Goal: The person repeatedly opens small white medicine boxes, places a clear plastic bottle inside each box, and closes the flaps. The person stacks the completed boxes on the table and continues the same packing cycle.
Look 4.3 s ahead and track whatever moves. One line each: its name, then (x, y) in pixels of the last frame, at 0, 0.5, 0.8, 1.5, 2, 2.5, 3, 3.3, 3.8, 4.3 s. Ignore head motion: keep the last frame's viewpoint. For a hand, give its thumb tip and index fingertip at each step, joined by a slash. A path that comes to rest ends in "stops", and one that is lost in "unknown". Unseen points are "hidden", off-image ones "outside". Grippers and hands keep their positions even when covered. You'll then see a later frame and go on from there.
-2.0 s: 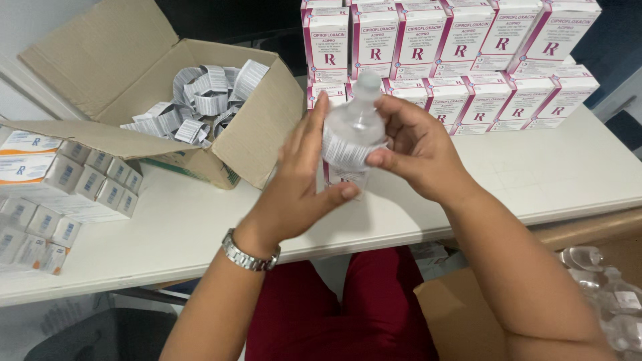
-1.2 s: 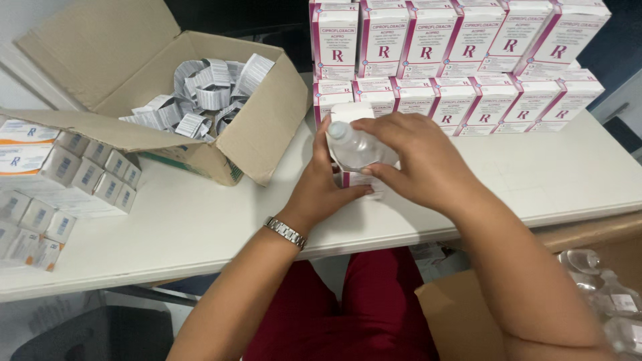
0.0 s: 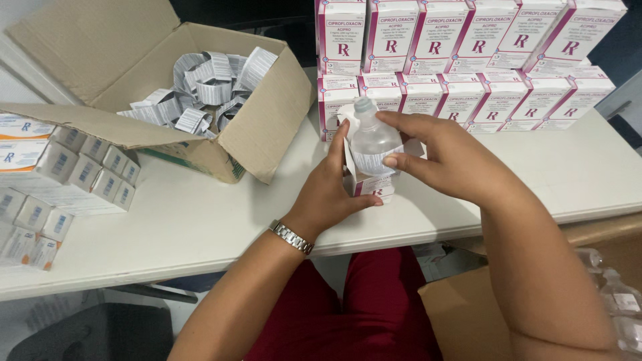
clear plastic bottle wrapped in a leaflet: (373, 143) (365, 140) (365, 138) (368, 138) (373, 152) (375, 159) (378, 162) (377, 163) (375, 163) hidden
left hand: (383, 207)/(344, 118) (384, 205)/(337, 110) (380, 204)/(336, 110) (380, 206)/(347, 108) (383, 201)/(341, 106) (388, 205)/(359, 123) (388, 205)/(364, 128) (386, 203)/(361, 128) (389, 192)/(350, 123) (386, 194)/(382, 137)
right hand: (387, 163)/(378, 116) (378, 162)/(366, 116) (378, 159)/(368, 111) (381, 160)/(374, 114) (381, 179)/(377, 132) (388, 185)/(384, 147) (384, 174)/(377, 132) (357, 179)/(359, 161) (432, 107)/(394, 113) (374, 153)/(382, 73)

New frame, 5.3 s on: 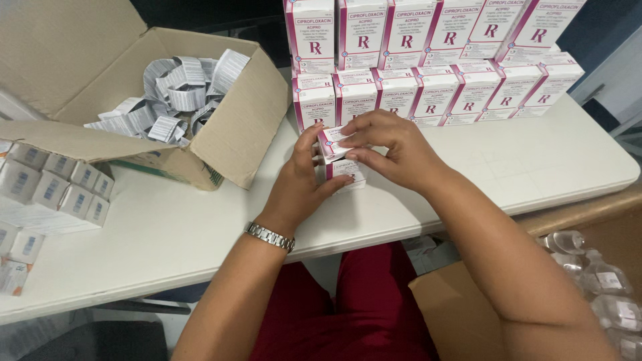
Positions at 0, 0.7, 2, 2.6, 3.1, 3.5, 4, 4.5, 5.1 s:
white and pink medicine box: (342, 160) (341, 163) (632, 4) (616, 33) stops
curled printed paper leaflet: (228, 72) (228, 72) (228, 72) (228, 72) (237, 56) (262, 66) (347, 189) (349, 174) (349, 174)
clear plastic bottle with small label: hidden hidden hidden hidden hidden hidden hidden (510, 345) (588, 296)
left hand: (359, 176)/(326, 113) (358, 193)/(340, 149) (350, 215)/(348, 193) (229, 158)/(219, 153) (246, 44)/outside (300, 87)/(310, 69) (356, 208)/(357, 171) (528, 331)/(529, 320) (527, 317)/(544, 274)
right hand: (350, 159)/(343, 145) (343, 183)/(336, 147) outside (304, 215)/(284, 203) (307, 218)/(291, 210) (337, 176)/(320, 161) (542, 217)/(530, 210) outside/(474, 307) (596, 267)/(565, 279)

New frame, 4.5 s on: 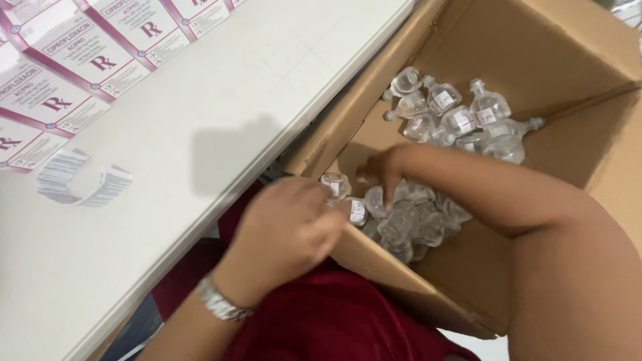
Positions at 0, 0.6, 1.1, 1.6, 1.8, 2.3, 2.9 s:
curled printed paper leaflet: (82, 183) (82, 183) (82, 183) (47, 191) (162, 260) (64, 218) (71, 210)
clear plastic bottle with small label: (381, 199) (401, 133) (150, 125) outside outside (36, 195) (45, 187)
left hand: (346, 217)/(342, 207) (339, 206)/(336, 156) (179, 152)/(51, 90) outside (7, 184)/outside (91, 226)/outside (58, 204)/outside
right hand: (387, 223)/(348, 184) (391, 107)/(384, 127) (185, 84)/(165, 98) (94, 209)/(61, 191) (175, 246)/(164, 244) (103, 206)/(75, 161) (81, 218)/(11, 161)

